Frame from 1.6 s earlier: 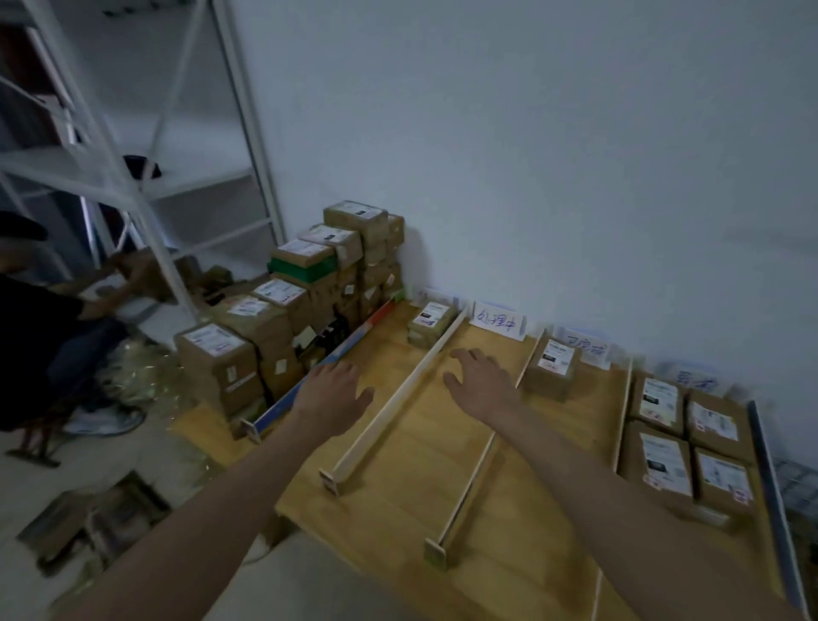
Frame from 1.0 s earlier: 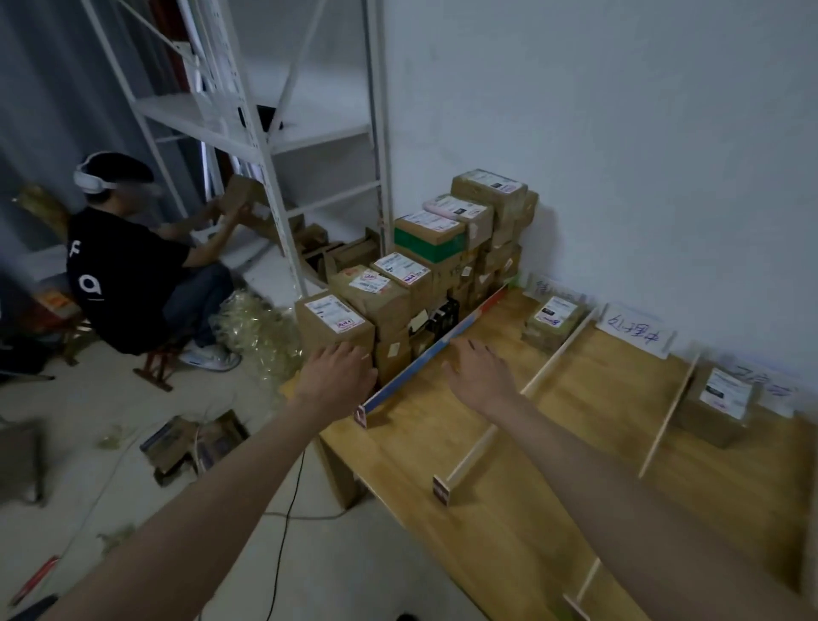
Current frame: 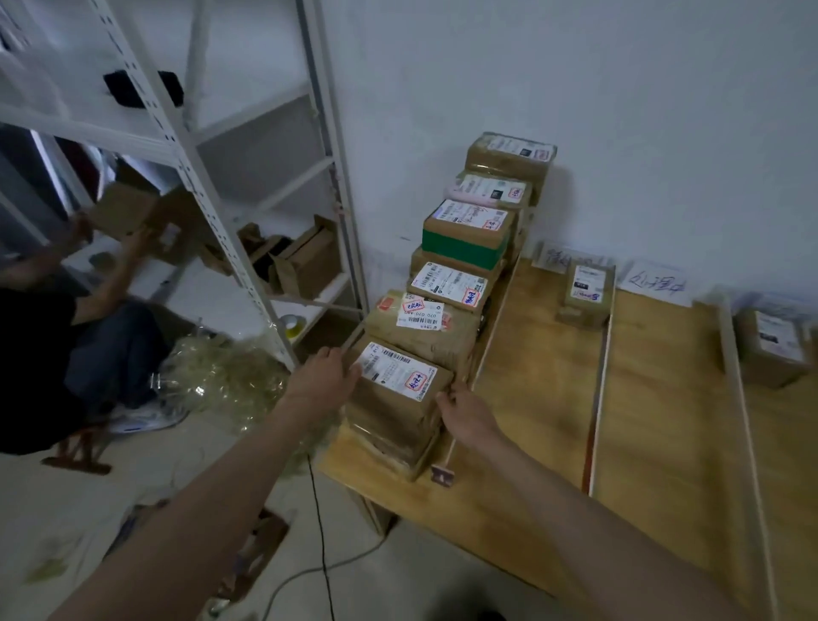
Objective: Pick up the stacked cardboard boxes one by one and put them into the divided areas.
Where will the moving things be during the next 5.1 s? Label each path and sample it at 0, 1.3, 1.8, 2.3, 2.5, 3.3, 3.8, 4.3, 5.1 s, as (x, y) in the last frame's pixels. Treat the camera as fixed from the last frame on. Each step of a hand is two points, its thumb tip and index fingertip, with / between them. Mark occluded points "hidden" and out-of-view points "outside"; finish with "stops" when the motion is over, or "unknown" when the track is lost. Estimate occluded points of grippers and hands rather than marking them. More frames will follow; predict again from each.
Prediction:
brown cardboard box with small side sticker: (396, 388) (379, 436) (509, 489) (646, 483) (692, 473) (731, 411) (675, 337) (642, 311) (640, 314)
left hand: (360, 361)/(341, 355) (363, 377)/(360, 357) (484, 420)/(470, 398) (557, 440)/(539, 408) (592, 430)/(569, 400) (656, 400)/(629, 379) (630, 325)/(612, 315) (609, 324)/(601, 314) (636, 348)/(616, 331)
right hand: (438, 389)/(443, 392) (399, 450)/(409, 448) (540, 509)/(542, 517) (676, 510)/(662, 515) (721, 500)/(710, 504) (755, 430)/(739, 439) (684, 345)/(681, 363) (647, 322)/(648, 337) (716, 356)/(719, 344)

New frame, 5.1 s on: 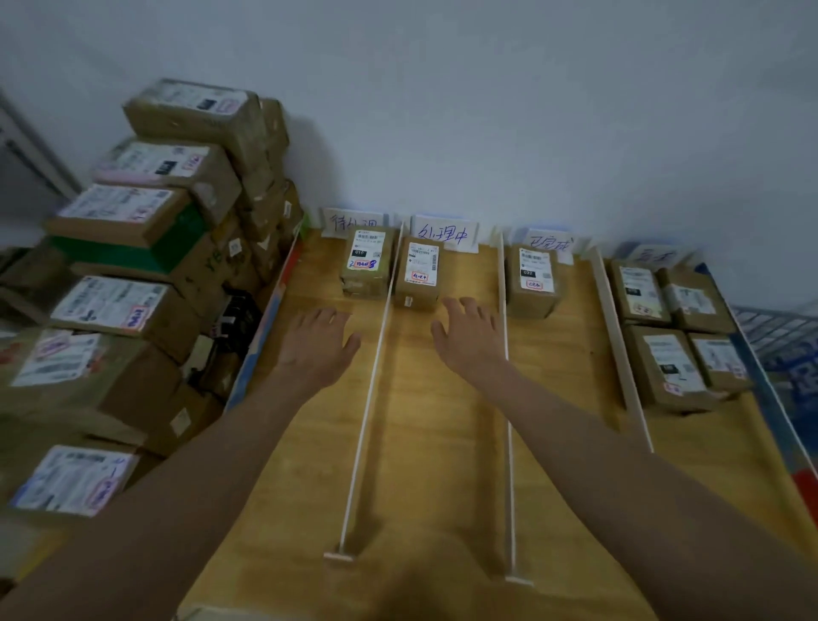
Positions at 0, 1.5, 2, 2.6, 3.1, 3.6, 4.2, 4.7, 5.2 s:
cardboard box with green band: (125, 225) (125, 225) (131, 226) (88, 210) (83, 237) (251, 323) (522, 578) outside outside
left hand: (357, 332)/(345, 313) outside (34, 212)/(52, 220) outside/(8, 190) outside/(25, 160) (172, 278)/(200, 250) (412, 511)/(411, 452) (624, 579)/(602, 517) (686, 479)/(658, 452)
right hand: (436, 321)/(447, 303) (105, 259)/(155, 261) (112, 229)/(138, 234) (71, 205)/(109, 218) (39, 252)/(79, 271) (243, 349)/(269, 362) (544, 618)/outside outside outside

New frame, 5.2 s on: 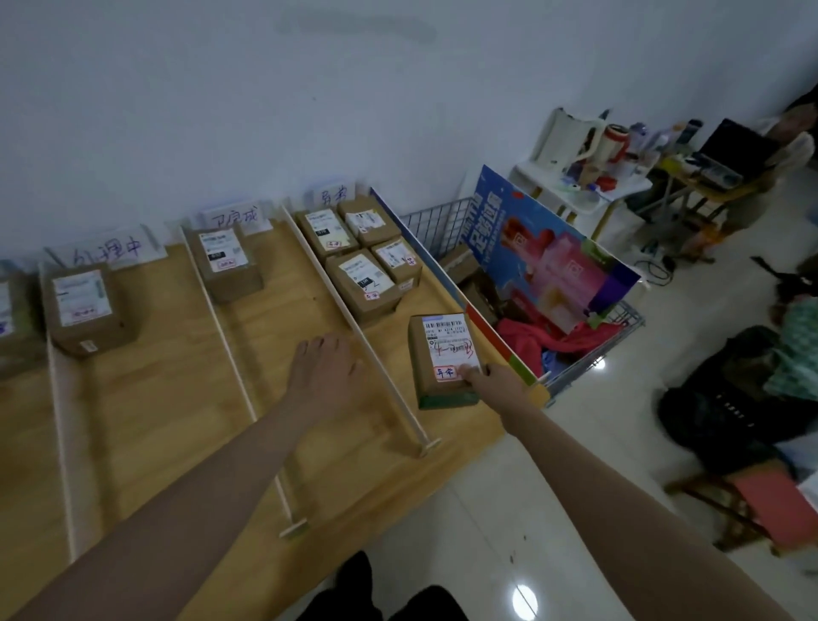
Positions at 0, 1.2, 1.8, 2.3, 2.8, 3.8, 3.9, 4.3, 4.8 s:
cardboard box with green band: (445, 360) (398, 333) stops
left hand: (357, 360)/(342, 352) (348, 356)/(325, 351) (239, 324)/(207, 323) outside outside outside outside outside outside
right hand: (464, 367)/(466, 378) (412, 339)/(424, 342) (313, 268)/(311, 250) (78, 395)/(78, 357) outside outside outside outside outside

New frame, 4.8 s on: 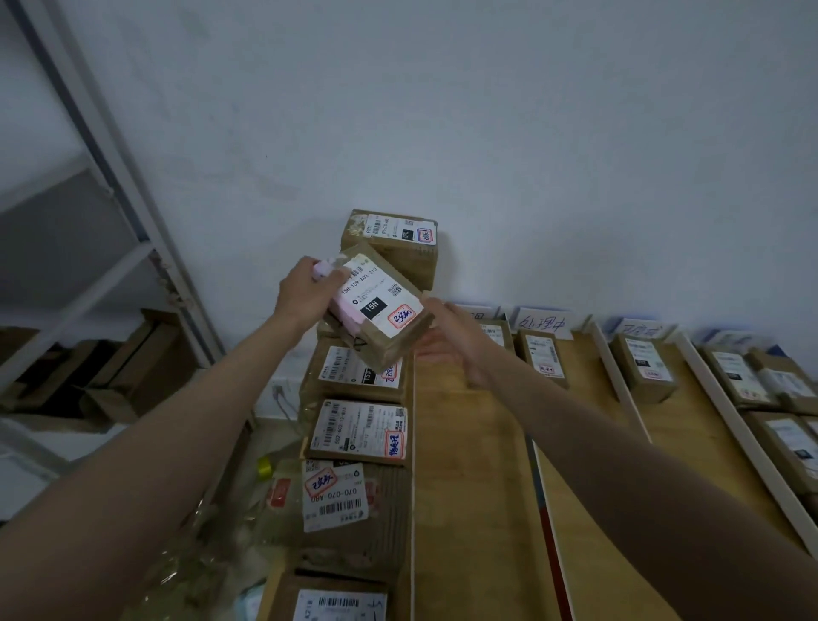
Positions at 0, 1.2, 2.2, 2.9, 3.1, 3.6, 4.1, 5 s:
cardboard box with pink patch marked 4-1-8: (376, 305) (636, 461) outside (781, 436) (740, 402) (691, 374) stops
left hand: (345, 265)/(330, 271) (565, 420)/(535, 393) outside/(790, 512) (738, 444)/(700, 426) (712, 417)/(679, 404) (678, 400)/(651, 391) (690, 408)/(663, 394) (753, 494)/(700, 458)
right hand: (417, 300)/(421, 315) (679, 463)/(667, 476) outside outside/(811, 451) (773, 403)/(767, 416) (712, 374)/(715, 387) (733, 382)/(726, 377) outside

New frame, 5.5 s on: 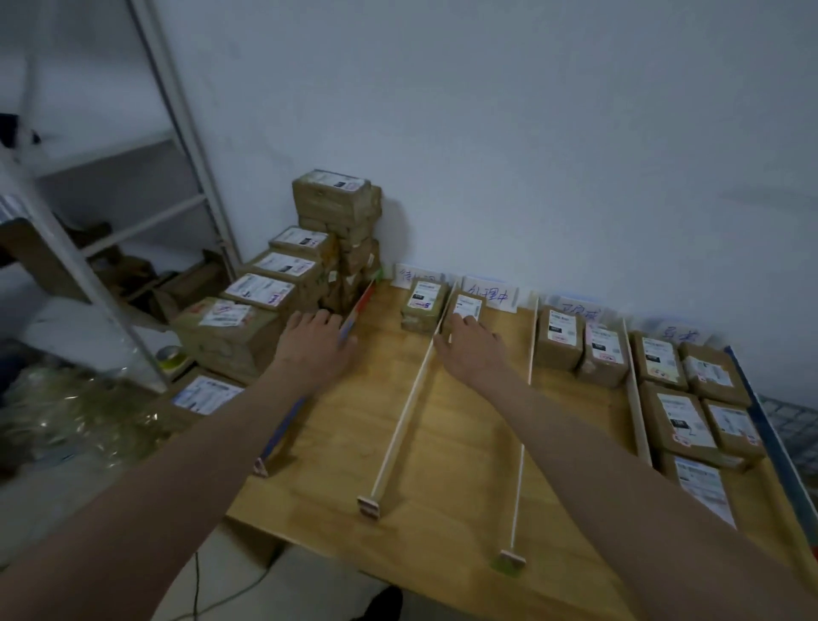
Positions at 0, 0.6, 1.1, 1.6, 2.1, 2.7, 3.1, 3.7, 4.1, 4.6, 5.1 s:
small brown cardboard box with white label: (263, 297) (263, 297) (263, 297) (263, 297) (263, 297) (260, 302) (270, 290) (330, 306) (361, 333) (382, 310) (375, 299)
large taped cardboard box with red sticker: (230, 333) (230, 333) (216, 329) (208, 330) (203, 333) (202, 320) stops
left hand: (355, 333)/(339, 317) (227, 292)/(218, 288) (208, 303)/(203, 315) (203, 308)/(198, 309) (206, 316)/(201, 314) (224, 300)/(230, 300) (227, 271)/(235, 267) (302, 273)/(319, 262) (326, 294)/(334, 285) (352, 293)/(352, 283) (359, 301)/(356, 297)
right hand: (438, 332)/(450, 326) (317, 301)/(335, 302) (259, 314)/(264, 332) (248, 320)/(266, 322) (239, 323)/(251, 328) (253, 303)/(259, 307) (279, 284)/(292, 291) (329, 317)/(340, 317) (364, 334)/(368, 344) (384, 310)/(384, 317) (380, 300)/(382, 308)

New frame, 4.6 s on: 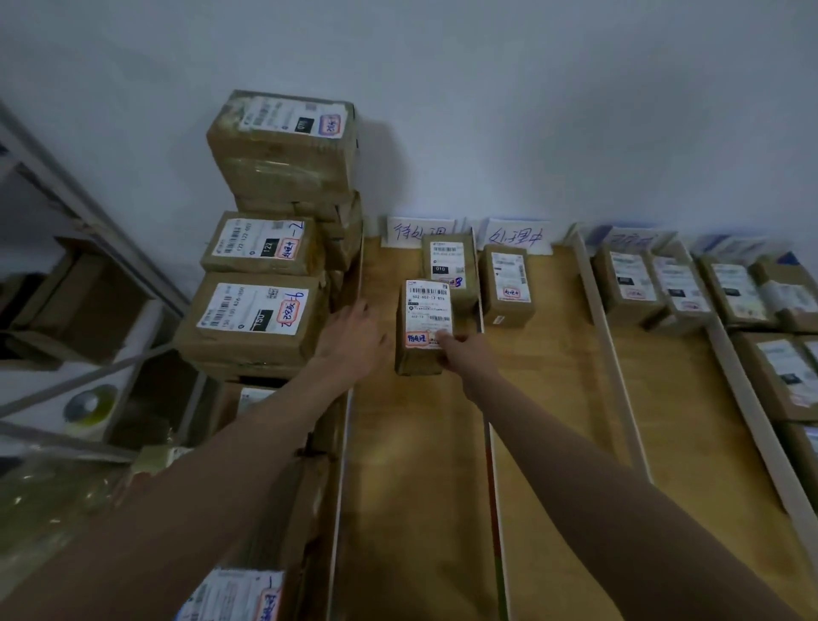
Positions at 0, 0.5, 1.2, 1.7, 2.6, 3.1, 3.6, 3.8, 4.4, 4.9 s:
small brown cardboard box with white label: (424, 325) (393, 295) (398, 278) stops
small taped cardboard box marked 8: (450, 265) (450, 265) (449, 259) (446, 275) (445, 284) stops
left hand: (391, 327)/(379, 305) (387, 320)/(375, 309) (386, 315)/(368, 300) (397, 314)/(382, 300) (424, 338)/(407, 318) (387, 384)/(379, 347) (210, 376)/(200, 346) (180, 353)/(172, 335) (204, 335)/(193, 332) (198, 348)/(173, 330)
right hand: (437, 332)/(436, 341) (407, 300)/(409, 309) (414, 277)/(438, 272) (414, 287)/(435, 284) (479, 321)/(485, 315) (446, 390)/(466, 371) (322, 377)/(349, 362) (308, 350)/(332, 339) (302, 342)/(306, 332) (317, 347)/(318, 348)

